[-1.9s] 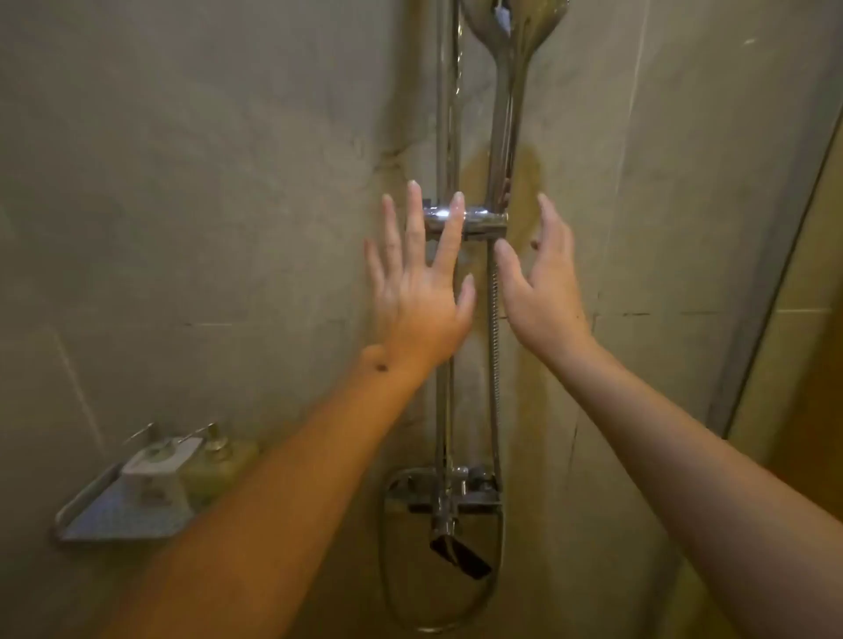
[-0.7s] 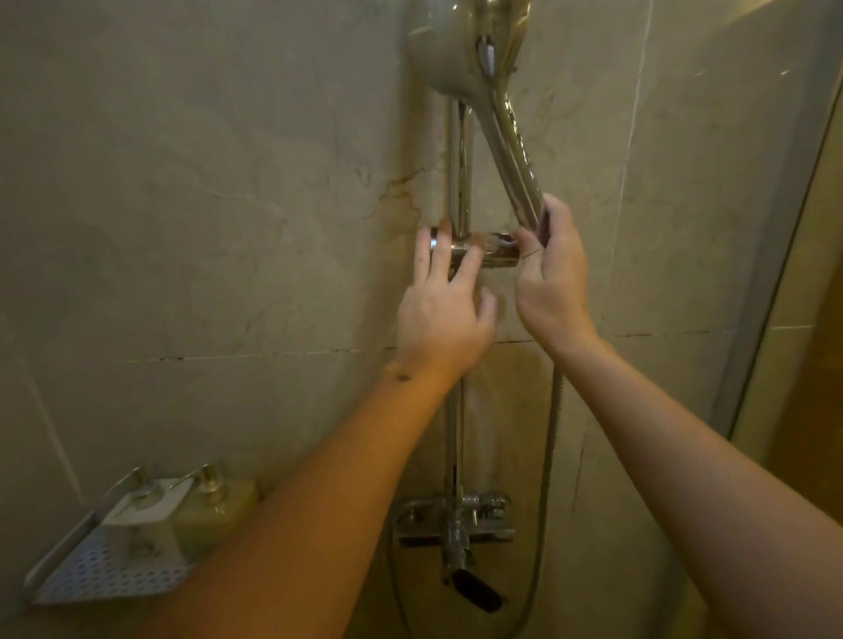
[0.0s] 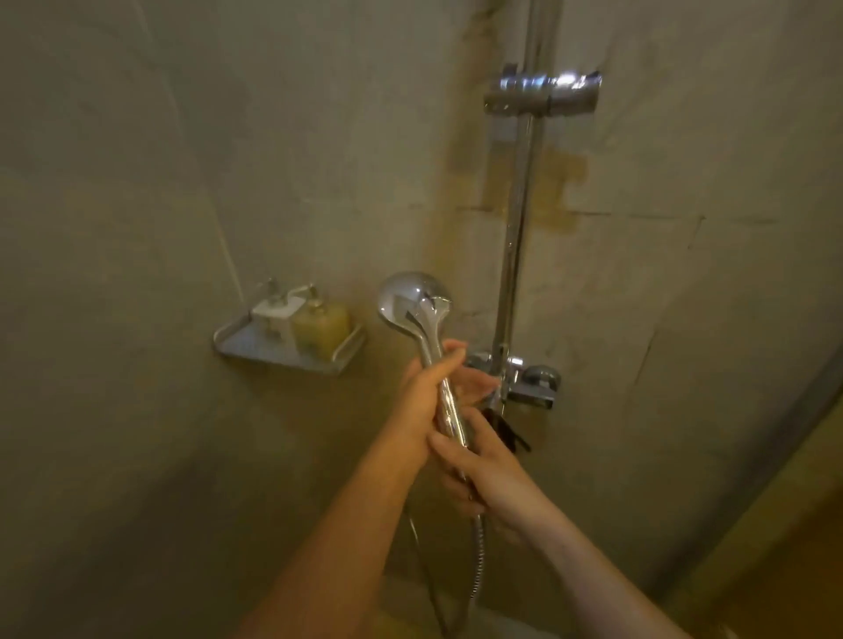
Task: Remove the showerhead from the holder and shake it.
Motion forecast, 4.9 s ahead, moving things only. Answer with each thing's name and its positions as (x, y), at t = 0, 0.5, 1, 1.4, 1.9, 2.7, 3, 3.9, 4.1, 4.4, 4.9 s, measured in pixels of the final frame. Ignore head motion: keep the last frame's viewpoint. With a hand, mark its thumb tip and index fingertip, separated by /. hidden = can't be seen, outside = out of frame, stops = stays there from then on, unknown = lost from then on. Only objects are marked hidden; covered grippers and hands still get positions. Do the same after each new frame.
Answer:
chrome handheld showerhead: (424, 327) (341, 517) outside outside outside outside outside outside outside outside outside
metal shower hose: (474, 593) outside outside (416, 603) (508, 611) (432, 566) (510, 607) (444, 578) (497, 604) (487, 636) (419, 580)
left hand: (470, 354)/(468, 349) (389, 512)/(394, 486) (347, 602)/outside (341, 595)/outside (377, 622)/outside outside (365, 624)/(359, 617) outside (351, 636)/outside outside (318, 607)/outside
right hand: (431, 439)/(433, 422) outside outside outside outside outside outside outside outside outside outside

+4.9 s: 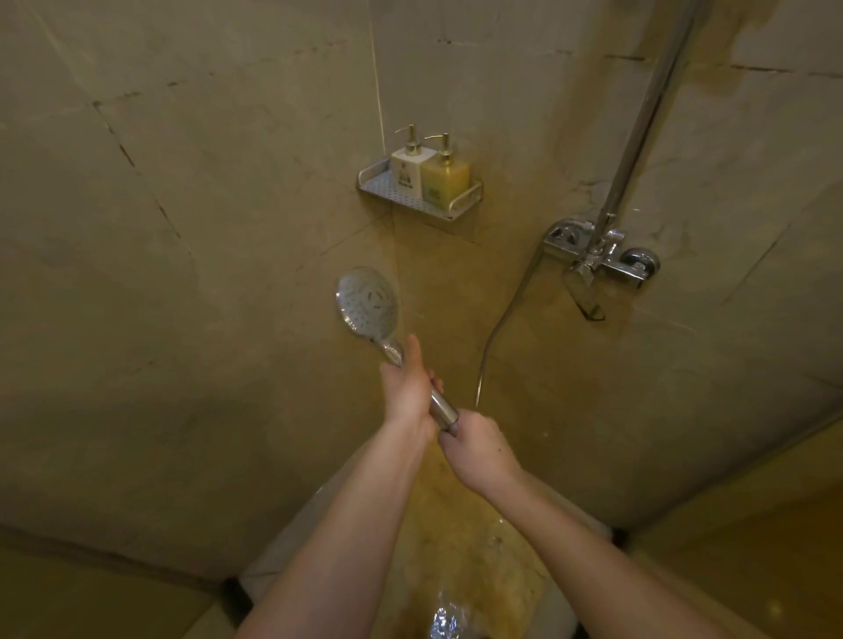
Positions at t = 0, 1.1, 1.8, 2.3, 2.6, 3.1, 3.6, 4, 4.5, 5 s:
chrome handheld showerhead: (383, 337) (399, 326) (408, 323) (399, 326) (378, 325) (377, 349) (391, 321) (393, 309) (403, 319) (396, 301)
metal shower hose: (479, 389) (471, 395) (537, 427) (472, 401) (510, 424) (504, 421) (501, 399) (510, 410) (500, 381) (504, 393)
left hand: (415, 338)/(416, 358) (449, 329)/(434, 362) (446, 334)/(439, 352) (438, 326)/(433, 346) (419, 327)/(405, 363) (409, 363)/(409, 372) (451, 338)/(443, 341) (447, 317)/(438, 352) (439, 324)/(439, 338) (432, 301)/(434, 312)
right hand: (448, 435)/(452, 440) (431, 458)/(465, 447) (439, 433)/(455, 442) (430, 454)/(460, 445) (415, 462)/(445, 452) (442, 454)/(448, 467) (431, 450)/(462, 435) (431, 449)/(461, 438) (462, 419)/(464, 427) (418, 429)/(454, 421)

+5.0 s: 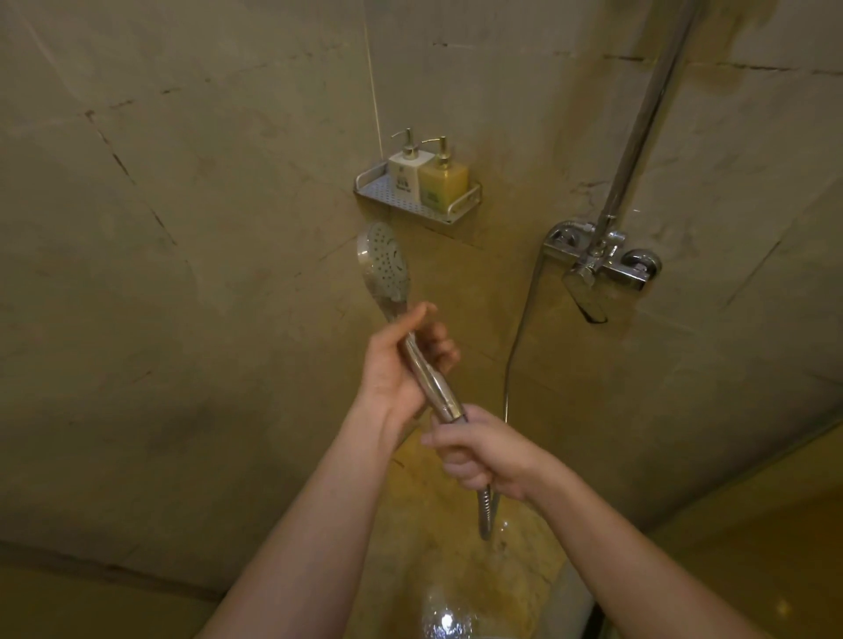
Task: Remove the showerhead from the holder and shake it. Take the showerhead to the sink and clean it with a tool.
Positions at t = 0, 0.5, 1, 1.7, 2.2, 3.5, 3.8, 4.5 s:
chrome handheld showerhead: (395, 310) (392, 341) (399, 313) (420, 299) (510, 217) outside outside outside
metal shower hose: (507, 402) (502, 387) (521, 413) (502, 370) (575, 475) (707, 139) (691, 123) (677, 165)
left hand: (432, 309)/(434, 320) (420, 331)/(418, 351) (449, 338)/(429, 331) (454, 310)/(448, 316) (542, 242)/(531, 249) outside outside outside
right hand: (420, 440)/(456, 431) (465, 429)/(463, 422) (425, 423)/(444, 423) (446, 412)/(465, 410) (525, 363)/(547, 353) outside outside outside

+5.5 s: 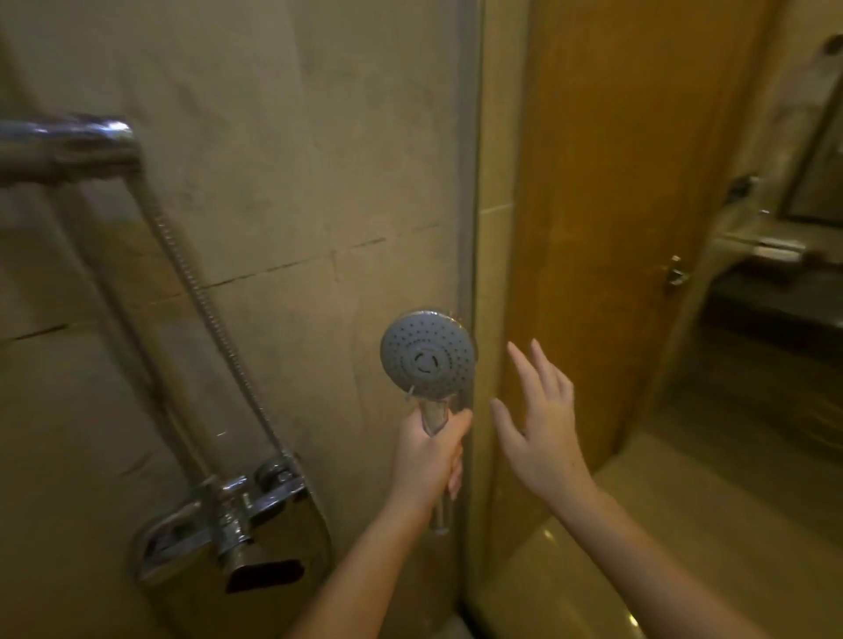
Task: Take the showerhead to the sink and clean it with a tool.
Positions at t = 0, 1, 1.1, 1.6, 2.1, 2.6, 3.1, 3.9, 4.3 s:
chrome handheld showerhead: (432, 393) outside outside outside outside outside outside outside outside
left hand: (467, 415)/(458, 435) outside outside outside outside outside outside outside outside
right hand: (493, 397)/(511, 343) outside outside outside outside outside outside outside outside

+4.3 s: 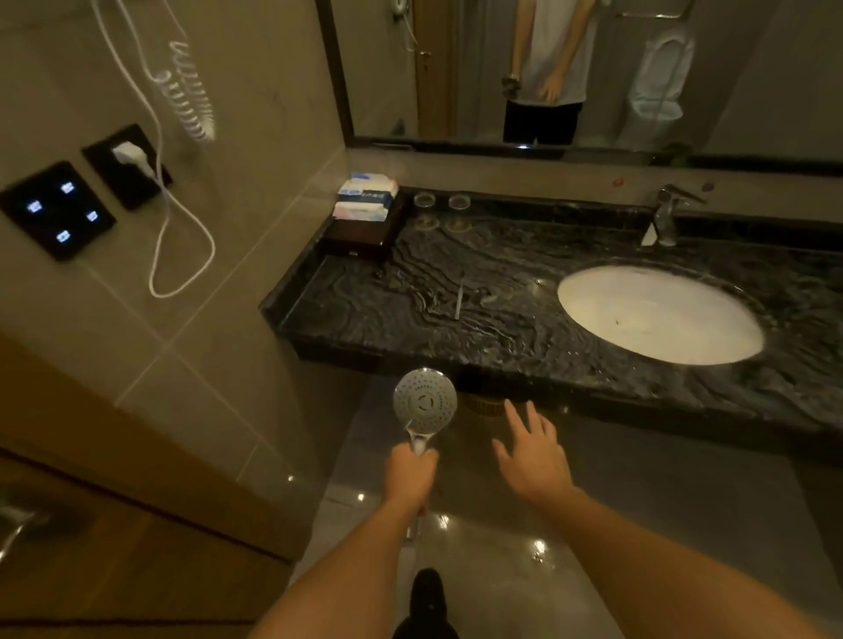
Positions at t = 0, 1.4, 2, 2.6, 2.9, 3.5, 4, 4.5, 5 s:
chrome handheld showerhead: (420, 432) (414, 298) (415, 287) (456, 272) (454, 270) (456, 264) (452, 269) stops
small toothbrush: (458, 303) (460, 287) (468, 276) (476, 249) (470, 262) (466, 243) (463, 251) (465, 248) (455, 252)
left hand: (430, 455)/(433, 461) (419, 314)/(419, 310) (419, 305)/(418, 304) (459, 286)/(452, 288) (455, 286)/(448, 287) (457, 281)/(451, 283) (452, 284)/(445, 285) (448, 280)/(440, 280) (433, 278)/(431, 279)
right hand: (496, 437)/(512, 398) (454, 287)/(467, 291) (461, 273)/(464, 273) (486, 257)/(475, 231) (478, 267)/(461, 242) (479, 256)/(464, 228) (477, 263)/(460, 236) (478, 263)/(465, 231) (477, 264)/(451, 233)

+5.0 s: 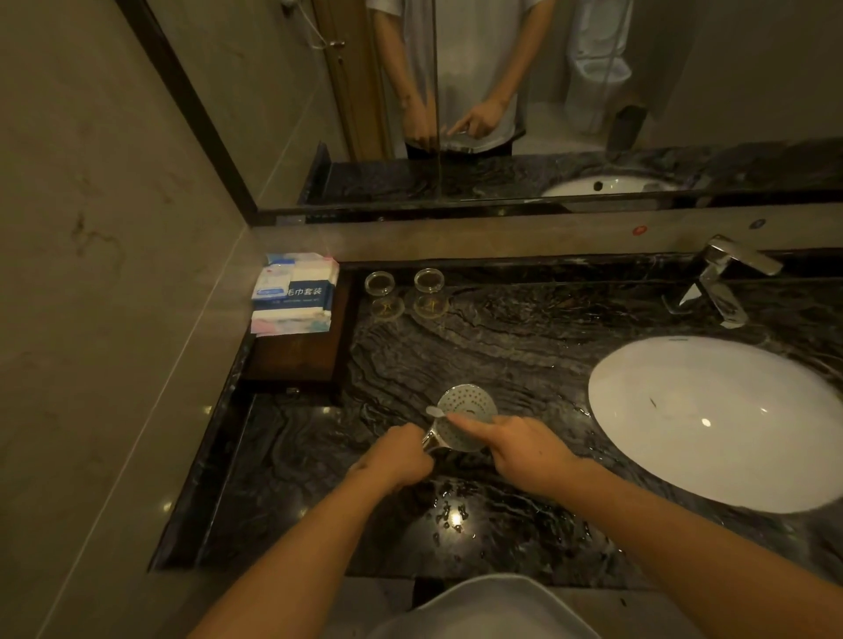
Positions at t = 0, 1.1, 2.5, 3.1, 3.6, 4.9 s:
chrome handheld showerhead: (443, 436) (444, 434) (445, 412) stops
small toothbrush: (453, 419) (461, 418) (473, 387) (471, 369) (473, 386) (464, 412)
left hand: (424, 457)/(422, 462) (439, 467)/(442, 470) (458, 449)/(461, 447) (464, 443)/(468, 442) (469, 436)/(471, 435) (465, 450)/(462, 441)
right hand: (492, 440)/(446, 404) (490, 446)/(454, 398) (492, 431)/(475, 370) (482, 409)/(473, 352) (479, 432)/(478, 371) (490, 435)/(456, 388)

